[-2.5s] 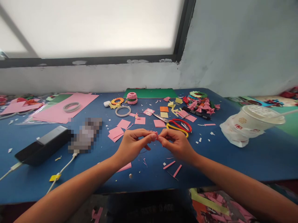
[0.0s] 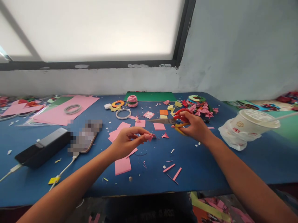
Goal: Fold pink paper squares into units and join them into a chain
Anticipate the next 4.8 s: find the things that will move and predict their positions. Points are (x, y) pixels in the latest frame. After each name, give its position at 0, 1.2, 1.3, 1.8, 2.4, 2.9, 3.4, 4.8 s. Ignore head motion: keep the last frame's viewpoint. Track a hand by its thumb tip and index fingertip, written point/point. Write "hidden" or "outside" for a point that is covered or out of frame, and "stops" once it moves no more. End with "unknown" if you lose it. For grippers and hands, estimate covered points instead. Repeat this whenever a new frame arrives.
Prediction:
scissors with red and yellow handles: (173, 121) (178, 131) (178, 131) (178, 132) (178, 132) (178, 132) (178, 132) (171, 146)
folded pink paper unit: (150, 136) (144, 140) (144, 140) (144, 140) (144, 141) (144, 141) (144, 141) (146, 153)
left hand: (149, 136)/(152, 138) (145, 137)/(145, 143) (145, 137)/(145, 143) (145, 138)/(144, 144) (145, 139)/(143, 145) (145, 139)/(143, 145) (145, 139)/(143, 145) (154, 146)/(144, 158)
right hand: (174, 127)/(177, 119) (181, 125)/(184, 125) (180, 125)/(184, 125) (179, 126)/(185, 126) (179, 127)/(184, 126) (179, 126)/(184, 126) (180, 127)/(184, 126) (171, 136)/(174, 136)

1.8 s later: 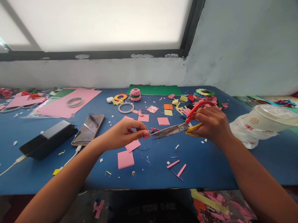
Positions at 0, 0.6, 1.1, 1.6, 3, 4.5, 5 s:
scissors with red and yellow handles: (184, 127) (184, 127) (184, 127) (184, 127) (176, 142) (184, 127) (184, 127)
folded pink paper unit: (148, 135) (148, 136) (147, 136) (148, 136) (150, 148) (148, 134) (148, 134)
left hand: (149, 133)/(148, 138) (150, 133)/(147, 140) (150, 134)/(147, 140) (149, 134)/(147, 140) (159, 141)/(148, 153) (152, 127)/(147, 138) (152, 128)/(146, 138)
right hand: (186, 121)/(192, 121) (185, 122)/(191, 121) (186, 121)/(191, 121) (186, 122)/(191, 120) (176, 131)/(180, 131) (188, 120)/(192, 120) (187, 120)/(192, 120)

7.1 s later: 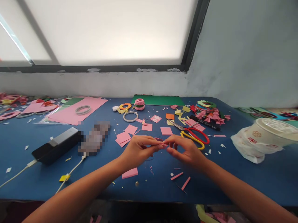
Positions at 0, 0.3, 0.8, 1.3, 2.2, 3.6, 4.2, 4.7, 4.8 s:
left hand: (163, 147)/(167, 146) (167, 152)/(170, 152) (159, 146)/(162, 146) (100, 121)/(99, 120) (102, 128)/(102, 122) (97, 125)/(100, 121) (99, 128)/(103, 122) (94, 127)/(100, 129) (95, 126)/(99, 128)
right hand: (168, 147)/(165, 145) (169, 151)/(167, 158) (164, 151)/(168, 158) (164, 148)/(169, 155) (168, 150)/(168, 154) (168, 152)/(167, 155) (168, 152)/(168, 157) stops

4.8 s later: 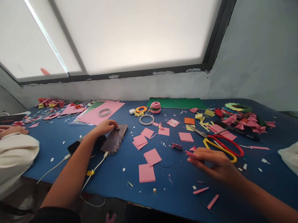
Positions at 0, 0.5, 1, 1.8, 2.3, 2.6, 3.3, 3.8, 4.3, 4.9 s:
folded pink paper unit: (190, 154) (191, 154) (191, 155) (192, 153) (189, 152) (189, 151) (194, 155) (196, 150) stops
left hand: (115, 127)/(118, 128) (122, 130)/(120, 123) (120, 130)/(120, 123) (118, 122)/(117, 120) (122, 131)/(116, 123) (119, 138)/(116, 124) (114, 134)/(113, 128) (108, 145)/(113, 130) (118, 133)/(114, 126) (118, 133)/(115, 126)
right hand: (190, 160)/(191, 165) (191, 160)/(191, 166) (191, 160)/(190, 166) (191, 159)/(189, 164) (189, 156)/(189, 162) (189, 156)/(188, 161) (193, 159)/(190, 162) (196, 155)/(194, 158) (195, 156)/(191, 156) (196, 154)/(197, 160)

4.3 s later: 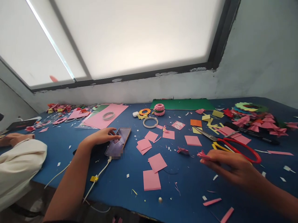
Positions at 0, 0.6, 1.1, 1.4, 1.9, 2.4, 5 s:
folded pink paper unit: (204, 157) (204, 155) (203, 155) (202, 155) (203, 155) (202, 155) (195, 164)
left hand: (121, 137)/(118, 130) (122, 137)/(119, 129) (113, 148)/(119, 129) (112, 149)/(119, 130) (112, 149)/(119, 129) (124, 134)/(118, 127) unknown
right hand: (204, 163)/(200, 162) (205, 161)/(206, 167) stops

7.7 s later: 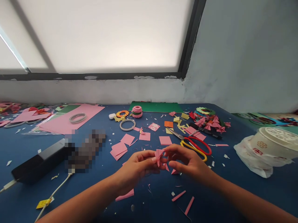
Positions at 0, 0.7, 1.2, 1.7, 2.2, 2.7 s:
folded pink paper unit: (175, 172) (175, 172) (175, 172) (175, 169) (168, 166) (173, 153)
short chain of joined pink paper units: (160, 157) (164, 164) (165, 161) (156, 154) (159, 161) (159, 159)
left hand: (161, 158)/(163, 158) (168, 165)/(169, 166) (169, 166)/(168, 163) (160, 156)/(159, 151) (162, 160)/(160, 158) (161, 159)/(161, 160)
right hand: (168, 161)/(162, 152) (167, 170)/(164, 163) (163, 169)/(160, 160) (178, 171)/(177, 169) (169, 168)/(169, 170) (172, 157)/(169, 147)

